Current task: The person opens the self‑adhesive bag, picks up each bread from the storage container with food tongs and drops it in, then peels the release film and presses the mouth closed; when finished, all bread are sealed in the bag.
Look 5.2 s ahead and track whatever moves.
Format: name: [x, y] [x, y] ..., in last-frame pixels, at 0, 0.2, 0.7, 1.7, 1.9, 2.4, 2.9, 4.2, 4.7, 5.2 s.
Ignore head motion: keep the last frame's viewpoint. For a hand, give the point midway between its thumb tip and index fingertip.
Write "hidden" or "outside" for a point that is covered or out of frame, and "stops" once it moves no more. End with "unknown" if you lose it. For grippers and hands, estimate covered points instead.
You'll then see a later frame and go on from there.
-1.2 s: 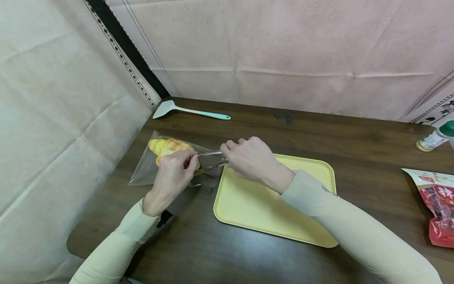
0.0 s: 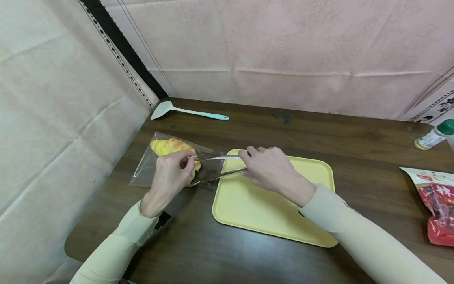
metal food tongs: [240, 163] [255, 167] [294, 192] [373, 207] [379, 211] [378, 213] [374, 214] stops
left hand: [192, 157] [193, 159] [194, 160] [196, 162] [195, 161] [195, 162] [194, 163] [193, 162] [196, 144] [213, 148]
right hand: [244, 165] [256, 171] [294, 195] [377, 222] [386, 219] [382, 225] [366, 203] [193, 188] stops

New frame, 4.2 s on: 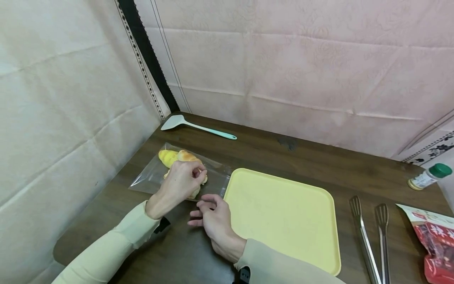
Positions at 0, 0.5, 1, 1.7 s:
clear self-adhesive plastic bag: [181, 174] [185, 175] [188, 176] [190, 169]
left hand: [202, 174] [207, 156] [221, 162] [211, 145]

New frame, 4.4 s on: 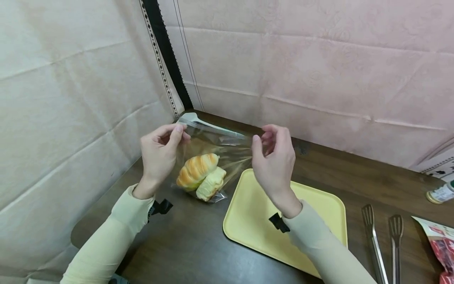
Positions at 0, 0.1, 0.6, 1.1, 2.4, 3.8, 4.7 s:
thin clear release film strip: hidden hidden hidden hidden [212, 135] [217, 137] [228, 140]
left hand: [183, 127] [184, 128] [192, 133] [196, 136] [201, 133] [199, 130] [196, 129]
right hand: [255, 134] [241, 136] [193, 130] [204, 133] [219, 131] [226, 141] [239, 146]

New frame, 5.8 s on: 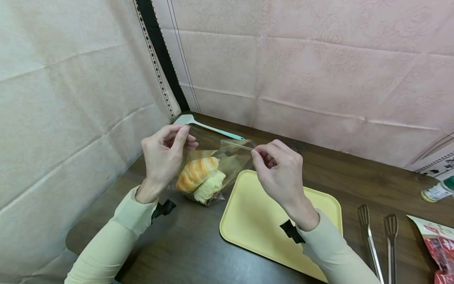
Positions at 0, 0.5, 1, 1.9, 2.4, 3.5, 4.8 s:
thin clear release film strip: [238, 145] [247, 149] [255, 152] [268, 156] [277, 160] [284, 166] [296, 173]
left hand: [188, 129] [187, 129] [185, 127] [185, 125] [187, 123] [183, 122] [184, 118]
right hand: [253, 153] [265, 157] [275, 161] [291, 167] [300, 172] [316, 185] [334, 194]

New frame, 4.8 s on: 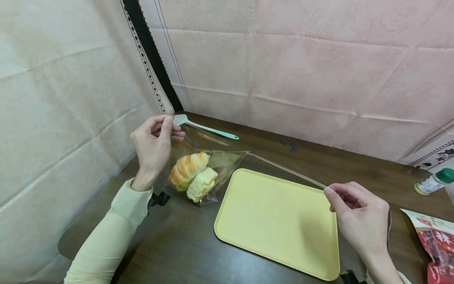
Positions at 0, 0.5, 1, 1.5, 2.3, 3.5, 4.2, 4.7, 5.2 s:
thin clear release film strip: [287, 170] [289, 173] [289, 177] [281, 207] [267, 202] hidden hidden hidden hidden
left hand: [173, 118] [172, 118] [170, 118] [170, 118] [172, 118] [168, 122] [168, 124] [164, 131] [157, 136]
right hand: [325, 190] [328, 195] [327, 198] [312, 210] [272, 178] [232, 154] [233, 150] [233, 150] [234, 155]

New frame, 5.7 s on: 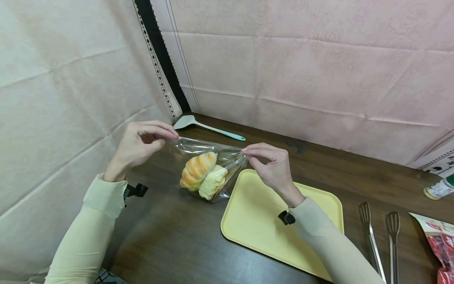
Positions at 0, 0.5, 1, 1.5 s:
left hand: [170, 139] [177, 136] [181, 137] [190, 142]
right hand: [243, 154] [240, 152] [203, 144] [189, 148]

